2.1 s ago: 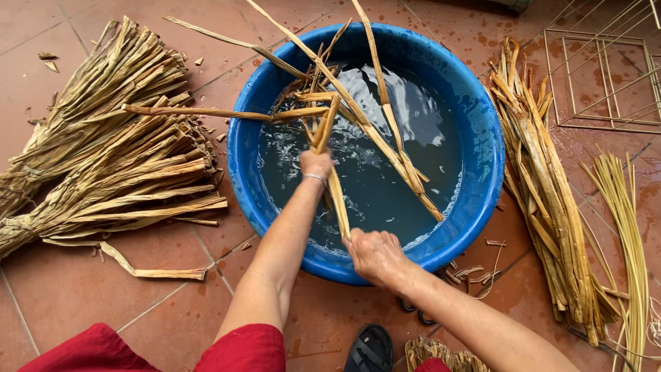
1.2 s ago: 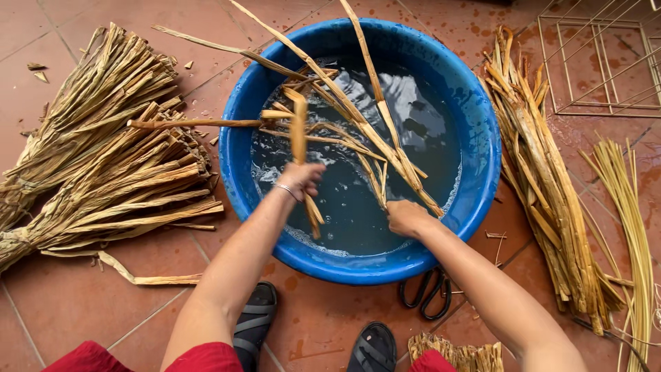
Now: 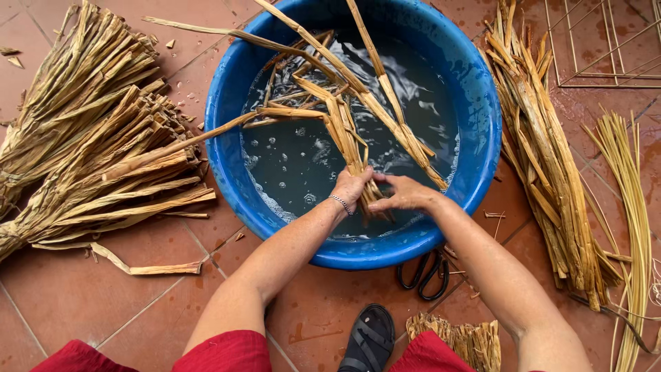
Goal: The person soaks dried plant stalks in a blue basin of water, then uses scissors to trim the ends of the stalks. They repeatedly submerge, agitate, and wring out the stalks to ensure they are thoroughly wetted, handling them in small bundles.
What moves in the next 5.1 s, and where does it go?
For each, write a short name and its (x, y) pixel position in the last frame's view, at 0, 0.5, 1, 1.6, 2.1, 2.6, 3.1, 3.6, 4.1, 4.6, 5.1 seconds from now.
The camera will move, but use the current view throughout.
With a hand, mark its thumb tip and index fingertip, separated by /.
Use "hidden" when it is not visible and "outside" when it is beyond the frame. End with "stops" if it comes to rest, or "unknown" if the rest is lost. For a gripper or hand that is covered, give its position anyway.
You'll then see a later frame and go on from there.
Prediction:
small bunch of dried stalks: (339, 124) (321, 142) (341, 144) (337, 149) (344, 161) (368, 145) (379, 142) (364, 170) (300, 151) (287, 124) (314, 148)
left hand: (372, 168)/(372, 168) (343, 145)/(343, 147) (288, 98)/(289, 104) (266, 125)/(278, 130) (342, 142)/(337, 134) (229, 66)/(234, 72) (328, 130)/(316, 116) (342, 123)/(347, 128) (334, 47)/(328, 60) (344, 107)/(344, 105) (370, 132)/(379, 126)
right hand: (372, 209)/(372, 174) (351, 221)/(367, 217) (458, 216)/(458, 204) (441, 183)/(450, 186) (434, 205)/(438, 196) (502, 187)/(504, 182) (501, 183)/(508, 178) (442, 282)/(447, 274) (356, 351)/(342, 293) (457, 244)/(454, 246) (419, 275)/(440, 270)

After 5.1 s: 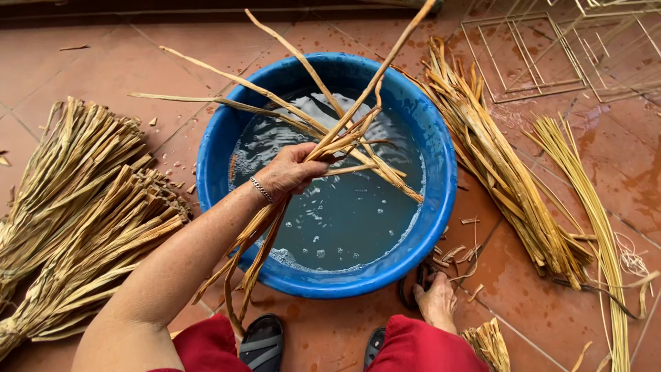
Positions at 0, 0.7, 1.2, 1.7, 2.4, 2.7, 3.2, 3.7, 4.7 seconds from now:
small bunch of dried stalks: (284, 191) (378, 224) (376, 237) (388, 241) (381, 242) stops
black scissors: (420, 279) (514, 294) (493, 295) (523, 291) (513, 313) (512, 301) (506, 304) (494, 304) (500, 313)
left hand: (327, 167)/(334, 161) (425, 219)/(426, 214) (424, 233)/(423, 232) (429, 232)/(424, 238) (423, 234)/(423, 234) (421, 239)/(418, 239) (420, 229)/(417, 224) (416, 235)/(410, 237) (409, 242)/(407, 245)
right hand: (416, 288)/(433, 277) (471, 304)/(444, 254) (449, 293)/(430, 266) (475, 298)/(441, 255) (469, 321)/(428, 273) (464, 305)/(432, 263) (461, 294)/(434, 273) (450, 298)/(424, 262) (453, 309)/(415, 273)

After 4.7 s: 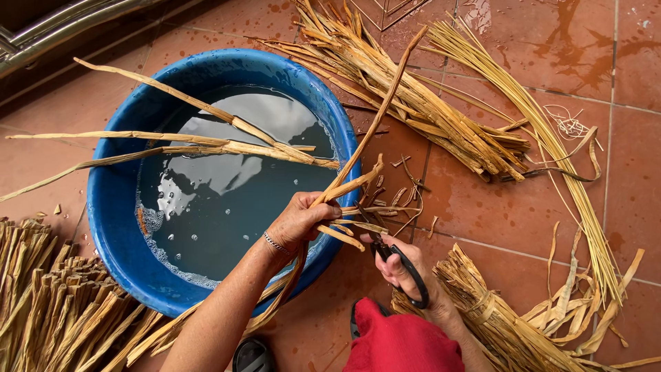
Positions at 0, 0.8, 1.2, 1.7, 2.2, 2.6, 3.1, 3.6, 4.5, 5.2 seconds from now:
small bunch of dried stalks: (308, 225) (301, 232) (299, 235) (280, 233) (282, 239) (283, 240) (281, 240) (243, 220) (238, 175) (391, 72)
black scissors: (390, 256) (450, 191) (460, 186) (424, 231) (385, 238) (380, 240) (397, 229) (387, 228) stops
left hand: (337, 210)/(338, 214) (333, 230)/(335, 232) (328, 235)/(331, 237) (297, 223)/(302, 226) (299, 232)/(306, 232) (301, 233)/(308, 235) (300, 232)/(307, 230) (273, 198)/(272, 173) (74, 16)/(84, 35) (336, 115)/(329, 102)
right hand: (395, 258)/(365, 235) (457, 202)/(438, 162) (467, 186)/(444, 170) (445, 225)/(401, 217) (414, 228)/(358, 236) (412, 230)/(354, 240) (418, 215)/(377, 223) (381, 246)/(395, 216) (289, 262)/(280, 233) (470, 138)/(483, 117)

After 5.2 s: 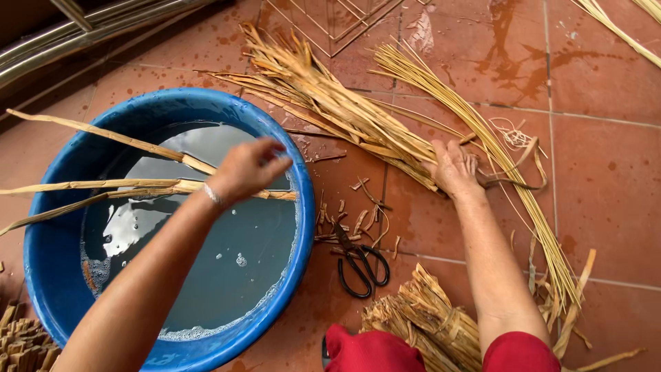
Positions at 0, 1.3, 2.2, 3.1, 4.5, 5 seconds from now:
bunch of three long dried stalks: (176, 180) (180, 178) (170, 172) (176, 184) (231, 246) (179, 291)
left hand: (289, 162)/(283, 147) (220, 233)/(238, 245) (202, 229)/(211, 230) (212, 224)/(222, 224) (158, 350)/(145, 355) outside
right hand: (424, 169)/(434, 148) (224, 217)/(219, 219) (215, 223)/(219, 223) (219, 223)/(222, 220) (283, 155)/(278, 167) (304, 141)/(290, 151)

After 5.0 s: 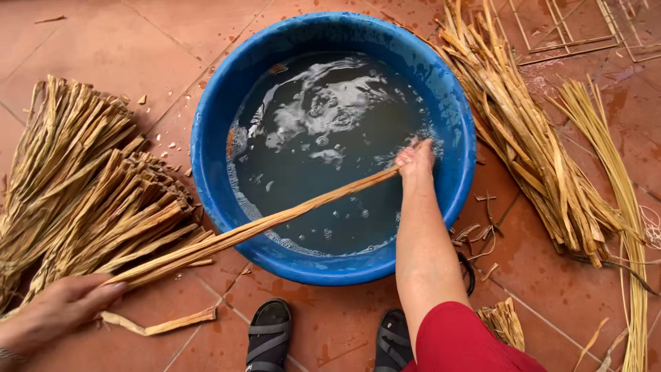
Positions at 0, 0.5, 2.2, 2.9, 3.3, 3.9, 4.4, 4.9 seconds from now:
bunch of three long dried stalks: (274, 220) (221, 86) (132, 1) (283, 156) (281, 166) (277, 169) (282, 182) (286, 183)
left hand: (117, 287)/(114, 293) (98, 148)/(122, 159) outside/(1, 170) (314, 220)/(312, 219) (303, 194)/(321, 180) (283, 189)/(285, 167) (305, 185)/(306, 181) (301, 201)/(299, 188)
right hand: (429, 137)/(410, 139) (323, 139)/(319, 151) (428, 95)/(402, 116) (338, 207)/(332, 192) (350, 214)/(356, 200) (376, 197)/(382, 188) (378, 207)/(377, 213) (385, 200)/(386, 197)

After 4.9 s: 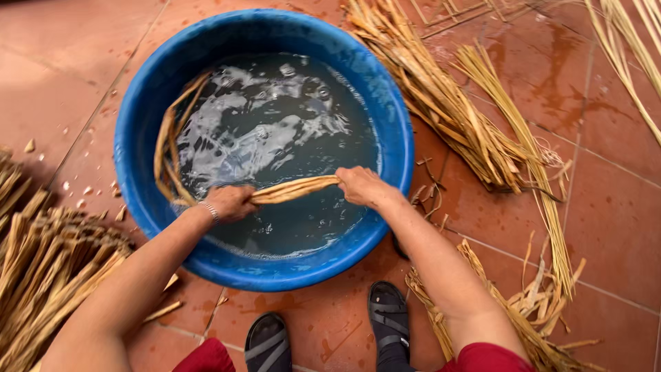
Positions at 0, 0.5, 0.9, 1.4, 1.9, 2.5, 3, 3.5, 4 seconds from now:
bunch of three long dried stalks: (238, 198) (340, 134) (373, 139) (412, 57) (435, 66) hidden hidden hidden hidden
short tied bundle of dried stalks: (506, 315) (506, 315) (506, 315) (506, 315) (506, 315) (506, 315) (525, 271) (565, 243) (581, 178)
left hand: (258, 212)/(252, 199) (240, 171)/(235, 168) (290, 142)/(281, 133) (396, 43)/(417, 19) (406, 160)/(417, 140) (380, 200)/(400, 151) (389, 203)/(399, 151) (390, 203)/(406, 159) (399, 215)/(431, 127)
right hand: (342, 186)/(341, 182) (515, 104)/(513, 108) (521, 153)/(517, 148) (513, 137)/(509, 126) (449, 144)/(463, 100) (464, 132)/(471, 101) (490, 260)/(495, 226) (539, 228)/(543, 201) (458, 181)/(453, 151)

